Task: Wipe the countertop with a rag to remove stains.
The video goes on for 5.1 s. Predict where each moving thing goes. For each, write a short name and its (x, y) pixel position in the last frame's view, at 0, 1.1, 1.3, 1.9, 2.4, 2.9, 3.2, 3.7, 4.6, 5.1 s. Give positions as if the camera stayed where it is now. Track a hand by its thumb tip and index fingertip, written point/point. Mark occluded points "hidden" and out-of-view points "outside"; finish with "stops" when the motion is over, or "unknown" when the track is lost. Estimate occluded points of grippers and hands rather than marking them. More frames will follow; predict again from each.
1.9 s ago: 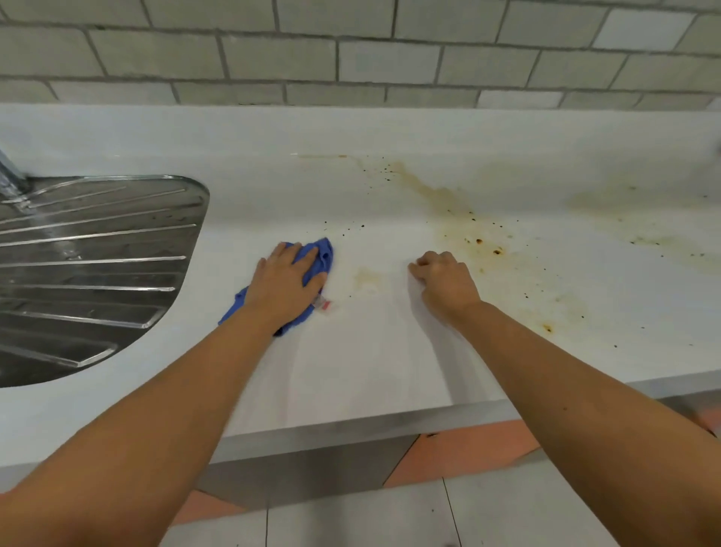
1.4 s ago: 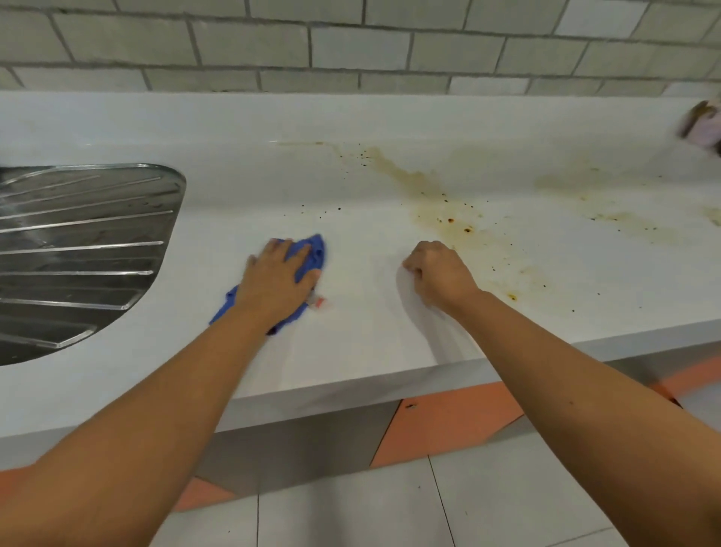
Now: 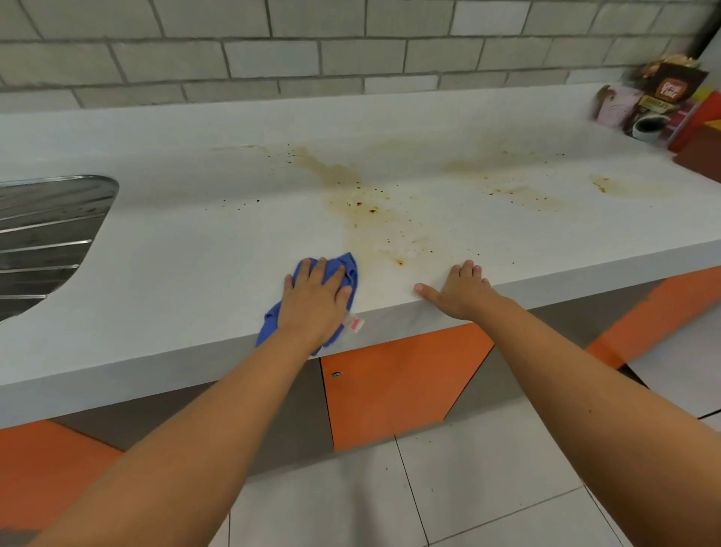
blue cleaning rag: (313, 302) (265, 308) (280, 297) (248, 253) (189, 245) (181, 238) (230, 201) (183, 197) (165, 200) (168, 192)
left hand: (344, 283)/(338, 261) (239, 243)/(244, 238) (189, 246)/(190, 232) (150, 217)/(150, 211) (111, 199)/(119, 199) (77, 178)/(99, 183) (77, 185)/(96, 188) (82, 184)/(99, 185) (175, 185)/(164, 171) (167, 179)/(178, 165)
right hand: (416, 286)/(461, 263) (277, 286)/(286, 281) (242, 284)/(274, 259) (221, 237)/(229, 218) (159, 233)/(159, 218) (152, 226)/(144, 212) (209, 189)/(212, 177) (158, 186)/(159, 174) (270, 194)/(279, 190) (262, 193)/(275, 192)

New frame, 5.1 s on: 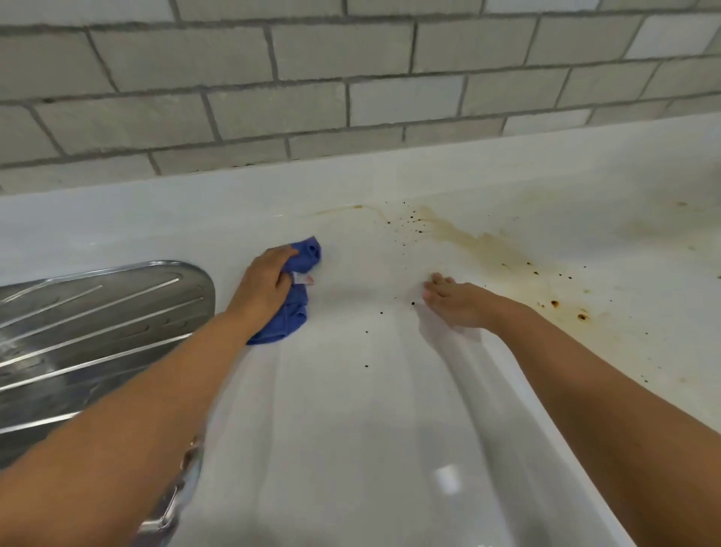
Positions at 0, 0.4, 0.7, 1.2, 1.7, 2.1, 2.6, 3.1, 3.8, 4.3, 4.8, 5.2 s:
blue cleaning rag: (283, 291) (356, 339) (278, 272) (406, 353) (386, 368) (409, 394) (575, 532) (562, 533) (570, 538) (665, 537) outside (355, 334)
left hand: (283, 274)/(293, 251) (353, 324)/(377, 301) (286, 261)/(285, 241) (398, 328)/(429, 306) (393, 357)/(404, 326) (408, 367)/(430, 341) (575, 520)/(612, 480) outside/(593, 467) (596, 523)/(623, 497) (705, 545)/outside outside (370, 312)/(367, 310)
right hand: (425, 296)/(426, 285) (431, 292)/(430, 282) (480, 315)/(469, 304) (565, 349)/(542, 337) outside outside outside (713, 513)/outside (713, 445)/outside outside outside (585, 378)/(591, 341)

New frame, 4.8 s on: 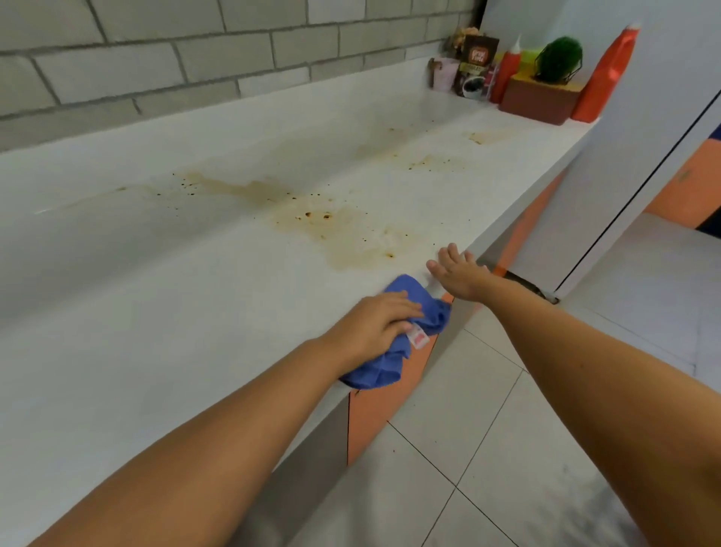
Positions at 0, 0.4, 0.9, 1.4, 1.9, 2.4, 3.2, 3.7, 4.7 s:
blue cleaning rag: (394, 330) (131, 288) (67, 281) (84, 223) (95, 220) (108, 215) (156, 220) (99, 246) (175, 251)
left hand: (407, 320)/(418, 307) (134, 263)/(138, 265) (87, 262)/(64, 242) (108, 211)/(91, 201) (107, 197)/(101, 197) (121, 200)/(123, 194) (162, 204)/(160, 194) (108, 224)/(104, 219) (188, 235)/(188, 220)
right hand: (431, 265)/(442, 250) (308, 245)/(316, 224) (212, 249)/(223, 234) (199, 250)/(219, 232) (198, 249)/(219, 232) (201, 248)/(220, 231) (205, 243)/(220, 232) (220, 246)/(225, 234) (254, 223)/(249, 217)

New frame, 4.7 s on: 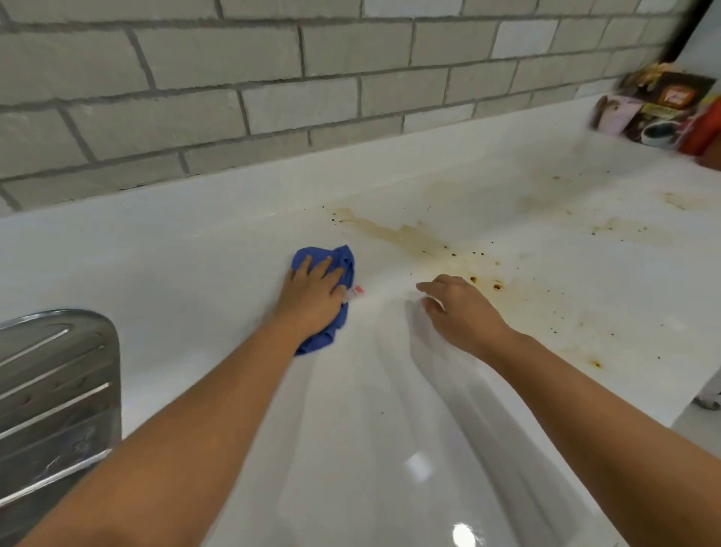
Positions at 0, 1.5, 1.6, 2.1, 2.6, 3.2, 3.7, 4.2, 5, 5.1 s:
blue cleaning rag: (321, 297) (541, 442) (525, 459) (450, 327) (453, 343) (507, 362) (623, 411) (652, 389) (669, 338) (685, 346)
left hand: (339, 283)/(338, 263) (582, 423)/(553, 375) (571, 439)/(532, 386) (479, 308)/(457, 287) (481, 322)/(459, 301) (546, 341)/(519, 315) (665, 393)/(644, 360) (700, 375)/(678, 346) outside/(691, 308) outside/(716, 316)
right hand: (427, 292)/(416, 279) (668, 380)/(686, 349) (673, 378)/(686, 348) (663, 374)/(675, 345) (705, 372)/(687, 347) (719, 362)/outside outside outside outside outside

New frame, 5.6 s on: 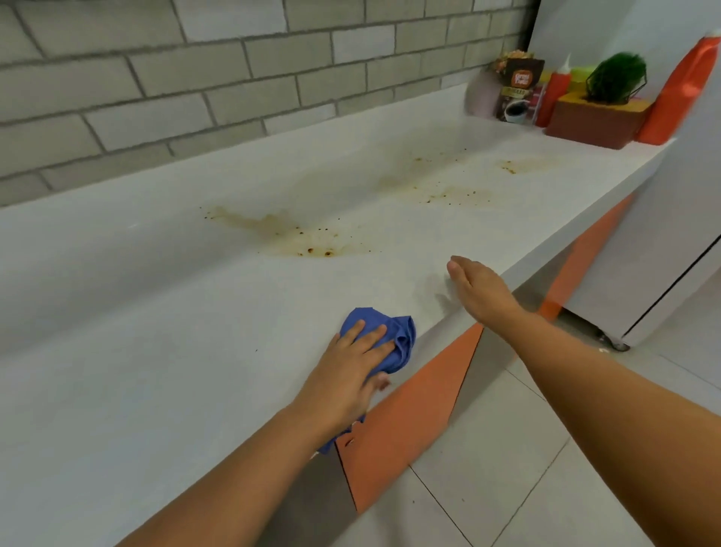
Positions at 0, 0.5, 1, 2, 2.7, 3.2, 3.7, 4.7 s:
blue cleaning rag: (367, 363) (255, 367) (235, 467) (291, 377) (248, 294) (184, 263) (158, 264) (200, 227)
left hand: (389, 365)/(395, 330) (274, 338)/(255, 316) (254, 453)/(250, 387) (308, 347)/(286, 318) (261, 275)/(251, 256) (194, 244)/(185, 233) (166, 244)/(164, 233) (199, 211)/(203, 204)
right hand: (454, 262)/(456, 269) (424, 283)/(441, 265) (427, 280)/(445, 263) (375, 311)/(417, 284) (338, 252)/(363, 231) (289, 214)/(299, 206) (253, 202)/(263, 199) (282, 196)/(297, 188)

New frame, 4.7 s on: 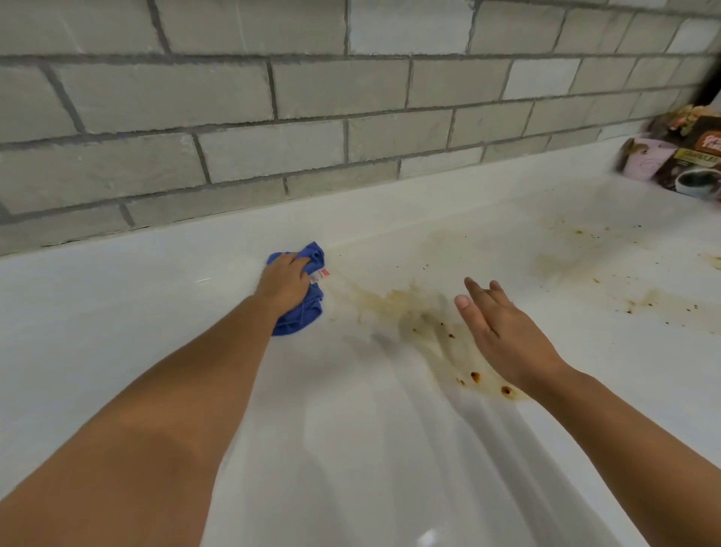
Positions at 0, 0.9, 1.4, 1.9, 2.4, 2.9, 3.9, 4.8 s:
blue cleaning rag: (296, 288) (332, 307) (365, 315) (352, 349) outside outside outside (430, 418)
left hand: (300, 268)/(304, 256) (349, 288)/(353, 269) (383, 297)/(382, 283) (373, 330)/(359, 303) outside/(535, 469) outside/(571, 520) outside/(538, 493) (455, 385)/(433, 357)
right hand: (458, 298)/(464, 276) (459, 301)/(462, 278) (517, 327)/(511, 298) (652, 411)/(668, 374) (720, 459)/outside outside outside outside

